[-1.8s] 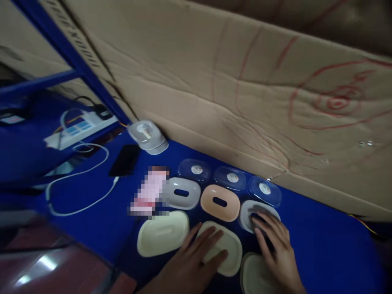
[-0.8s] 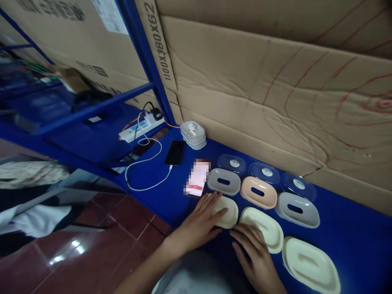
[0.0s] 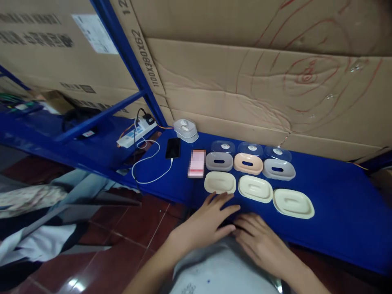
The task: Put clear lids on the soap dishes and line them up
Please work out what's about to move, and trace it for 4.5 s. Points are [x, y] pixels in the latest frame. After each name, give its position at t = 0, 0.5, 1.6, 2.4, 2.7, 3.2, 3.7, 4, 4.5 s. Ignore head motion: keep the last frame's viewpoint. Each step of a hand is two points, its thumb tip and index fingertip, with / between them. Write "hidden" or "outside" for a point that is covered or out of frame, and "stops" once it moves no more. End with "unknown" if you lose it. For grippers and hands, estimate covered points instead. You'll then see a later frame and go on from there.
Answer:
cream soap dish base: [220, 183] [220, 183] [217, 189] [213, 177] [218, 181] [216, 176] hidden hidden hidden
taupe slotted soap tray: [219, 162] [219, 162] [218, 160] [213, 177] [214, 177] [216, 176] [228, 174] [235, 178] [240, 177]
clear lid with round sticker: [223, 147] [223, 147] [223, 147] [223, 147] [223, 147] [222, 143] [230, 175] [235, 183] [239, 184]
left hand: [232, 227]/[239, 207] [219, 200]/[219, 178] [207, 182]/[214, 185] [200, 171]/[210, 173] [204, 174]/[212, 176] [201, 169]/[208, 171] [215, 163]/[228, 171] [220, 166]/[234, 175] [228, 162]/[238, 170]
right hand: [240, 236]/[234, 233] [231, 206]/[225, 199] [221, 169]/[217, 163] [224, 188]/[210, 179] [222, 178]/[212, 166] [222, 154]/[220, 134] [231, 192]/[229, 161] [236, 201]/[236, 169] [240, 197]/[238, 177]

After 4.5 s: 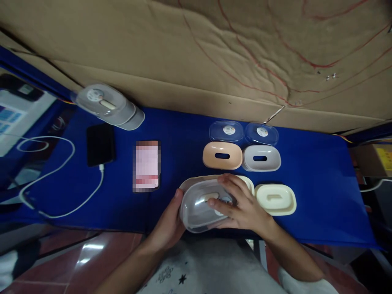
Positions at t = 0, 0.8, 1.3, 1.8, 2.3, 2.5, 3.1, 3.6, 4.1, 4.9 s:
cream soap dish base: [246, 185] [246, 185] [246, 185] [246, 185] [246, 185] [246, 185] [246, 185] [246, 185] [246, 185] [232, 198]
taupe slotted soap tray: [207, 201] [202, 197] [175, 144] [174, 130] [181, 131] [185, 132] [192, 139] stops
clear lid with round sticker: [207, 206] [204, 197] [176, 142] [174, 127] [182, 129] [186, 130] [192, 136] stops
left hand: [183, 186]/[207, 180] [191, 197]/[199, 179] [163, 135]/[160, 134] [159, 118]/[154, 113] [167, 125]/[164, 116] [172, 128]/[165, 116] [178, 137]/[176, 130] [180, 143]/[176, 130] [218, 178]/[222, 156] [226, 214]/[229, 195]
right hand: [209, 228]/[204, 203] [205, 225]/[199, 190] [238, 184]/[233, 167] [269, 123]/[269, 123] [271, 118]/[271, 124] [273, 122]/[270, 126] [276, 120]/[273, 126] [278, 117]/[276, 122] [279, 117]/[278, 125] [276, 115]/[281, 123]

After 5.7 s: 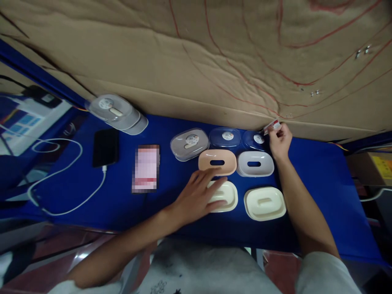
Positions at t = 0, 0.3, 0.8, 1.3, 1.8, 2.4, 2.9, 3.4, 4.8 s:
peach slotted soap tray: [217, 163] [220, 163] [224, 177] [222, 198] [219, 201] stops
clear lid with round sticker: [225, 137] [225, 137] [225, 137] [225, 137] [225, 137] [229, 143] [220, 200] [217, 204] [220, 202]
left hand: [224, 201]/[226, 179] [221, 178]/[228, 153] [224, 194]/[233, 171] [223, 215]/[230, 188] [230, 174]/[232, 155] [231, 157]/[233, 135] [220, 217]/[228, 194] [216, 218]/[224, 197] [221, 219]/[226, 196]

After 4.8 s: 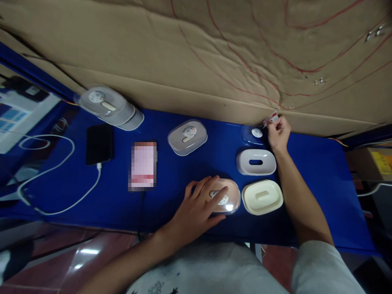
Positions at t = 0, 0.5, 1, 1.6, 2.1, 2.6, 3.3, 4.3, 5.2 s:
cream soap dish base: [262, 197] [262, 197] [262, 197] [262, 197] [262, 197] [264, 200] [260, 197] [249, 206] [245, 196]
peach slotted soap tray: [221, 196] [226, 194] [226, 195] [217, 176] [222, 144] stops
light gray slotted soap tray: [257, 163] [257, 163] [257, 163] [257, 163] [257, 163] [257, 163] [257, 163] [265, 166] [254, 211]
clear lid with round sticker: [220, 197] [225, 194] [226, 195] [217, 175] [223, 142] stops
left hand: [221, 213]/[226, 190] [230, 212]/[229, 184] [230, 212]/[232, 187] [218, 193]/[221, 170] [255, 176]/[260, 157] [259, 217]/[260, 195] [249, 208]/[256, 191] [260, 183]/[260, 163] [249, 230]/[255, 201]
right hand: [267, 118]/[274, 128] [268, 120]/[273, 130] [269, 119]/[274, 129] [268, 119]/[273, 128] [269, 120]/[274, 129] [268, 119]/[273, 129] [268, 120]/[273, 128] [269, 120]/[273, 129] [274, 126]/[278, 135]

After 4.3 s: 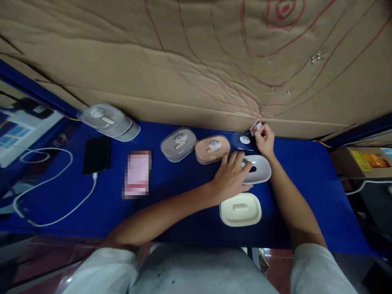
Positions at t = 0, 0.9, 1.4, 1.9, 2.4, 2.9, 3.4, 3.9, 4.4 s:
cream soap dish base: [240, 209] [236, 200] [234, 195] [222, 184] [219, 183] [219, 184] [217, 183] hidden hidden
light gray slotted soap tray: [253, 169] [243, 214] [233, 195] [219, 183] [217, 182] stops
clear lid with round sticker: [244, 141] [244, 141] [244, 141] [244, 141] [244, 141] [246, 156] [231, 173] [221, 178] [221, 179]
left hand: [250, 186]/[248, 167] [241, 234]/[246, 203] [229, 212]/[235, 185] [215, 199]/[220, 172] [214, 199]/[218, 169] [208, 198]/[217, 172] [210, 198]/[213, 169] [208, 198]/[215, 169] [215, 201]/[214, 169]
right hand: [254, 127]/[259, 135] [259, 132]/[264, 140] [238, 206]/[229, 174] [223, 201]/[219, 170] [222, 202]/[215, 176] [240, 170]/[246, 148] [231, 195]/[230, 162] [223, 199]/[222, 167] [223, 199]/[221, 169]

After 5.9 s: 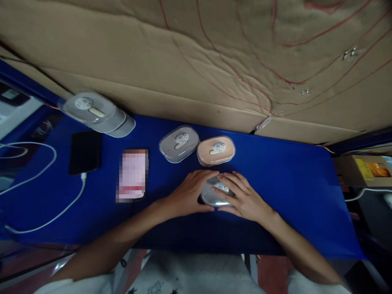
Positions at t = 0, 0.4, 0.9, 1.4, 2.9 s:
taupe slotted soap tray: [179, 145] [179, 145] [179, 145] [179, 145] [181, 155]
light gray slotted soap tray: [217, 191] [218, 190] [220, 188] [220, 186] [261, 158]
clear lid with round sticker: [179, 143] [179, 143] [179, 143] [179, 143] [181, 151]
clear lid with round sticker: [219, 189] [219, 189] [220, 186] [220, 184] [262, 155]
left hand: [213, 211]/[220, 174] [213, 210]/[220, 173] [213, 206]/[218, 171] [212, 202]/[218, 171] [179, 168]/[179, 143]
right hand: [219, 209]/[211, 191] [220, 214]/[214, 187] [223, 206]/[221, 175] [225, 202]/[219, 179] [261, 170]/[266, 149]

